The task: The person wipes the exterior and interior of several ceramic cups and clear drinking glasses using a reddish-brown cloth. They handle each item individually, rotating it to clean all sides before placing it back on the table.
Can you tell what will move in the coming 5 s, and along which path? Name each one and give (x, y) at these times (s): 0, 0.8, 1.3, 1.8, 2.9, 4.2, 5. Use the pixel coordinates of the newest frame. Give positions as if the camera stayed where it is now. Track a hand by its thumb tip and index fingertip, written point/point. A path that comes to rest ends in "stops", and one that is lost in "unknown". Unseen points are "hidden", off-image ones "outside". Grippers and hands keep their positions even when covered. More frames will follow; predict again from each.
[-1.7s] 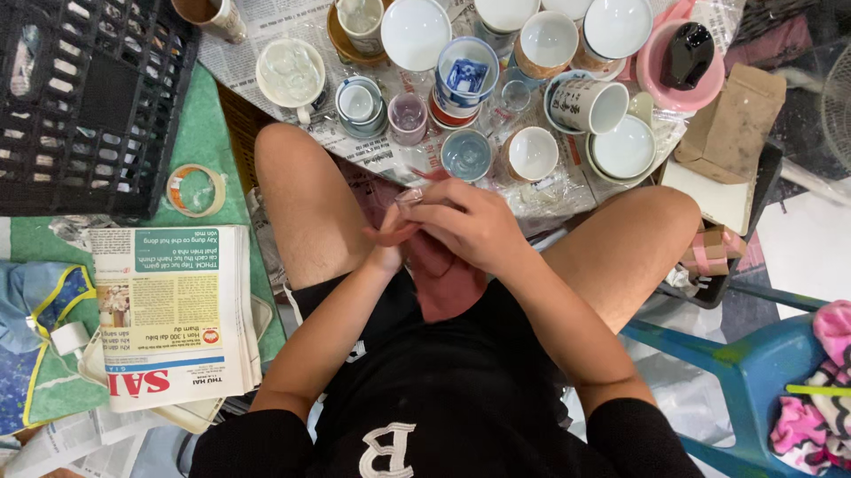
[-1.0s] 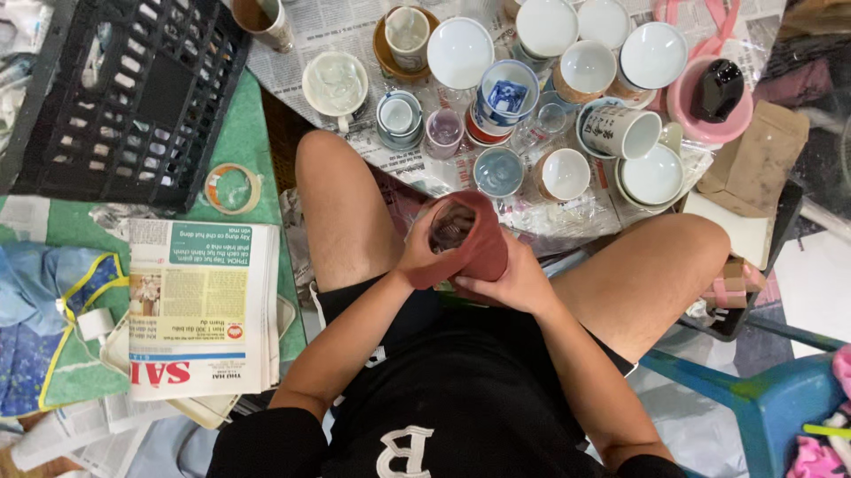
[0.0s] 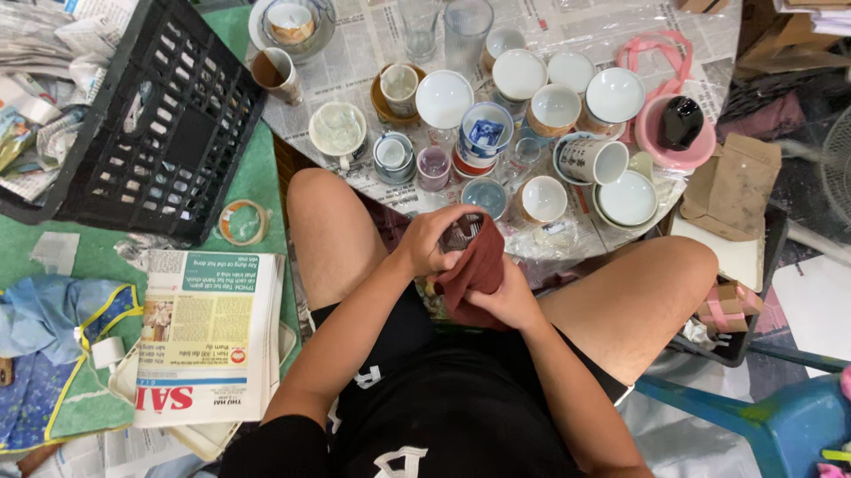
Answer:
reddish-brown cloth: (476, 272) (496, 261) (504, 267) (506, 259) (485, 249) (464, 250) (486, 273)
tall ribbed clear glass: (460, 235) (456, 230) (457, 240) (463, 230) (438, 230) (436, 223) (462, 242)
left hand: (466, 260)/(481, 208) (454, 246)/(454, 209) (460, 276)/(469, 208) (457, 243)/(456, 199) (445, 243)/(450, 204) (441, 234)/(454, 202) (465, 263)/(469, 215)
right hand: (466, 294)/(476, 249) (527, 258)/(531, 243) (534, 241)/(525, 239) (524, 251)/(531, 237) (483, 280)/(507, 237) (462, 280)/(475, 222) (461, 294)/(462, 246)

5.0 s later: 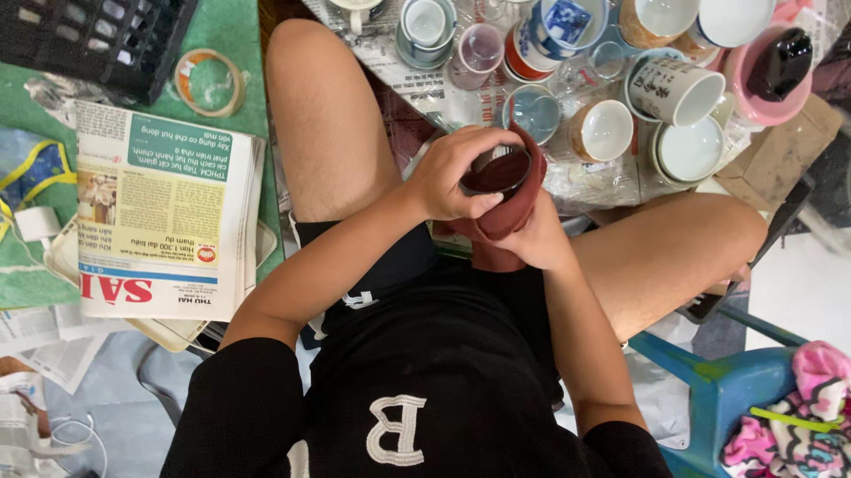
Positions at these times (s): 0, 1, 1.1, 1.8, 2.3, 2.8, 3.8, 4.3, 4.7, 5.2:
reddish-brown cloth: (512, 212) (557, 239) (544, 234) (548, 215) (546, 196) (544, 199) (520, 225) (509, 194) (520, 190) (515, 185)
tall ribbed clear glass: (495, 170) (584, 191) (579, 187) (576, 184) (555, 168) (540, 158) (539, 183) (539, 142) (541, 155) (544, 141)
left hand: (498, 200)/(514, 138) (481, 159)/(482, 167) (477, 147)/(493, 144) (507, 243)/(522, 195) (517, 240)/(535, 170) (509, 234)/(537, 163) (496, 251)/(524, 217) (499, 196)/(519, 166) (512, 194)/(528, 172) (499, 161)/(524, 166)
right hand: (478, 232)/(488, 173) (533, 211)/(532, 163) (529, 206)/(530, 159) (587, 212)/(570, 159) (551, 192)/(589, 162) (553, 203)/(569, 197) (563, 189)/(571, 214) (532, 181)/(521, 164) (562, 178)/(554, 156) (552, 175)/(540, 154)

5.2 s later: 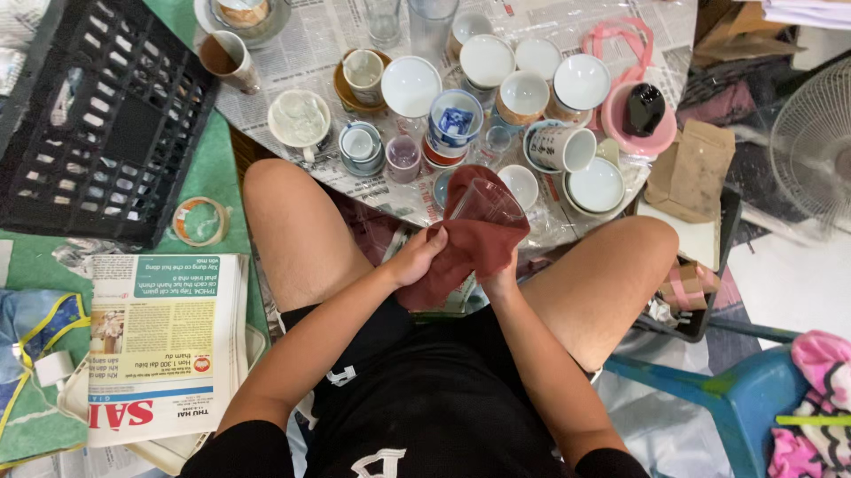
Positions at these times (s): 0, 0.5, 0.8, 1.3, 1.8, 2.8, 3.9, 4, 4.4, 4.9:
reddish-brown cloth: (469, 247) (469, 252) (473, 250) (456, 302) (456, 274) (508, 251) (512, 244) (516, 240) (511, 225) (437, 285)
tall ribbed clear glass: (481, 207) (492, 216) (511, 212) (457, 247) (429, 225) (434, 223) (427, 217) (433, 216) (443, 208) (440, 235)
left hand: (443, 229)/(469, 230) (441, 232)/(452, 228) (419, 206)/(415, 202) (466, 271)/(505, 213) (428, 220)/(441, 192) (417, 218)/(407, 187) (387, 183)/(409, 192) (395, 192)/(413, 192) (417, 243)/(411, 178) (438, 253)/(450, 209)
right hand: (501, 234)/(488, 219) (445, 242)/(458, 202) (455, 245)/(462, 207) (457, 265)/(457, 236) (443, 270)/(440, 243) (483, 233)/(481, 220) (483, 234)/(470, 222) (486, 231)/(478, 220) (521, 216)/(516, 200) (438, 265)/(439, 236)

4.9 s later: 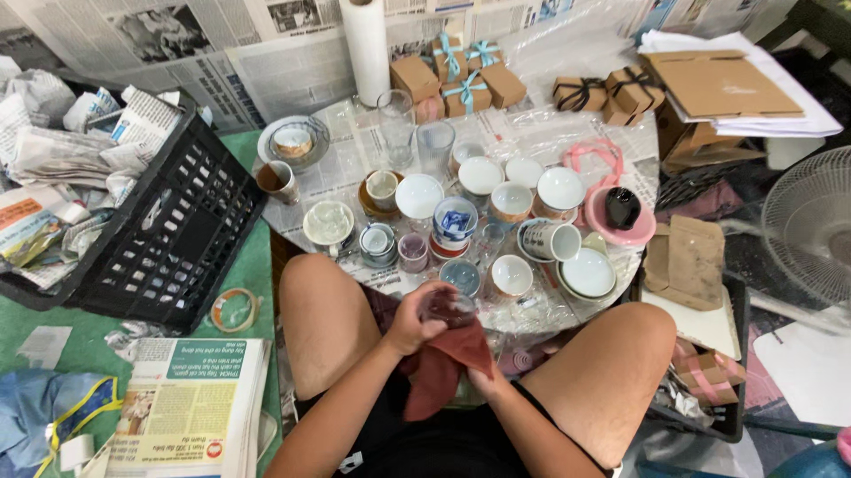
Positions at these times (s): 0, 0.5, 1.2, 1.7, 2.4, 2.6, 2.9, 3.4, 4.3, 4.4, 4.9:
reddish-brown cloth: (447, 361) (477, 355) (474, 330) (479, 369) (478, 364) (470, 351) (464, 329) (492, 320) (513, 329) (512, 330) (509, 324)
tall ribbed clear glass: (447, 311) (449, 324) (448, 309) (442, 329) (440, 318) (438, 312) (432, 301) (440, 300) (452, 319) (453, 321) (452, 309)
left hand: (444, 322)/(454, 286) (451, 347)/(464, 303) (462, 324)/(450, 288) (435, 337)/(450, 298) (435, 319)/(445, 289) (437, 312)/(439, 283) (430, 298)/(428, 273) (418, 288)/(422, 272) (426, 295)/(439, 292) (428, 297)/(439, 298) (451, 332)/(432, 269)
right hand: (447, 341)/(448, 315) (435, 364)/(443, 330) (438, 336)/(454, 281) (458, 360)/(454, 323) (446, 365)/(450, 342) (439, 355)/(439, 328) (426, 332)/(445, 273) (473, 316)/(463, 287) (499, 314)/(512, 309) (495, 319)/(506, 312) (499, 306)/(497, 296)

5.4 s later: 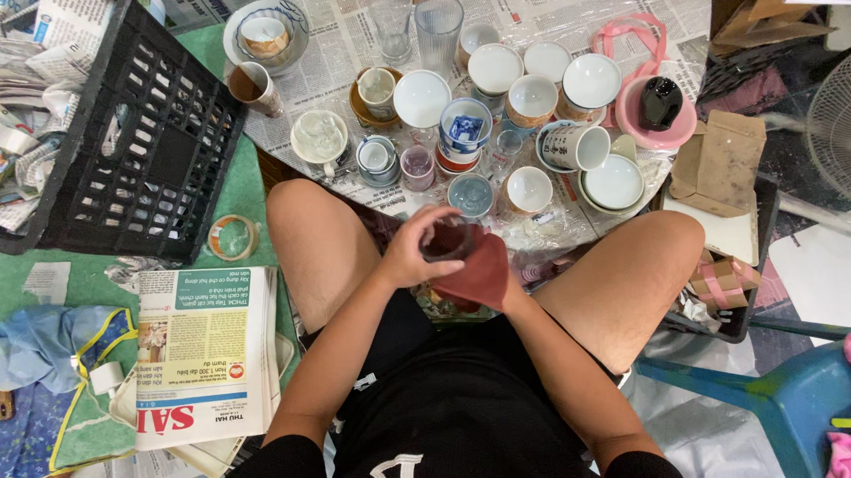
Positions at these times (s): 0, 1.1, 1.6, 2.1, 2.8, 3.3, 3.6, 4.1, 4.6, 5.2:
reddish-brown cloth: (476, 275) (472, 292) (471, 299) (508, 254) (529, 255) (536, 243) (541, 238) (556, 235) (558, 227) (561, 237)
tall ribbed clear glass: (447, 243) (434, 254) (423, 244) (447, 226) (502, 252) (502, 241) (499, 244) (507, 234) (501, 241) (502, 240)
left hand: (458, 267)/(457, 212) (429, 275)/(447, 219) (400, 253)/(418, 201) (411, 213)/(413, 185) (460, 232)/(489, 255) (470, 254)/(462, 212) (485, 276)/(467, 216) (462, 230)/(462, 241) (471, 280)/(477, 223) (455, 224)/(476, 237)
right hand: (435, 277)/(450, 235) (441, 307)/(430, 276) (453, 300)/(441, 270) (453, 257)/(469, 210) (508, 247)/(557, 218) (536, 233)/(546, 215) (567, 232)/(564, 204) (576, 232)/(584, 197) (588, 223)/(583, 195) (575, 236)/(577, 205)

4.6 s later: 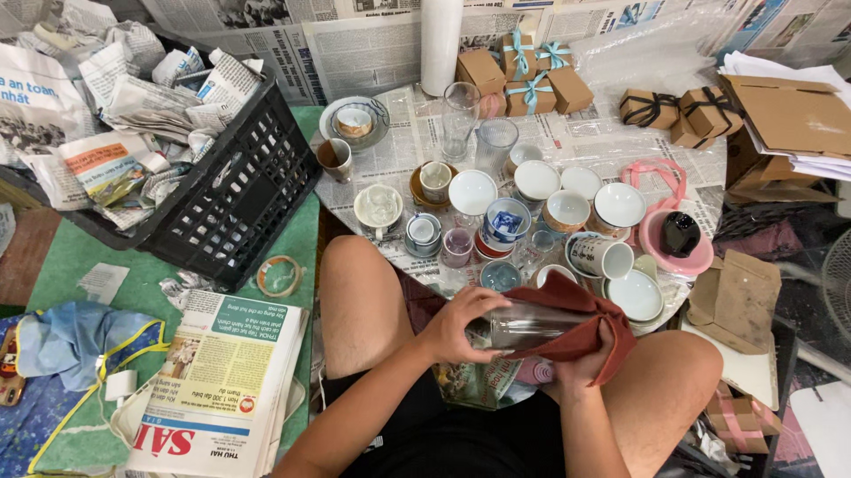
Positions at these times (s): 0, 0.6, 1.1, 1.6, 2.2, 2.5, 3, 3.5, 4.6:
reddish-brown cloth: (578, 325) (580, 334) (588, 326) (580, 326) (536, 362) (511, 342) (530, 339) (496, 371) (485, 386)
tall ribbed clear glass: (525, 327) (526, 329) (531, 329) (530, 329) (533, 339) (506, 351) (474, 301) (473, 326) (460, 327)
left hand: (495, 357)/(508, 303) (484, 307)/(500, 324) (504, 341)/(509, 303) (506, 354)/(509, 303) (477, 322)/(508, 312) (465, 306)/(495, 320) (433, 280)/(447, 258) (475, 341)/(494, 306) (434, 307)/(465, 281)
right hand: (606, 325)/(602, 300) (593, 334)/(597, 307) (599, 326)/(611, 307) (601, 322)/(602, 304) (520, 332)/(512, 299) (486, 330)/(486, 284) (498, 337)/(512, 299) (463, 359)/(459, 319) (471, 382)/(458, 341)

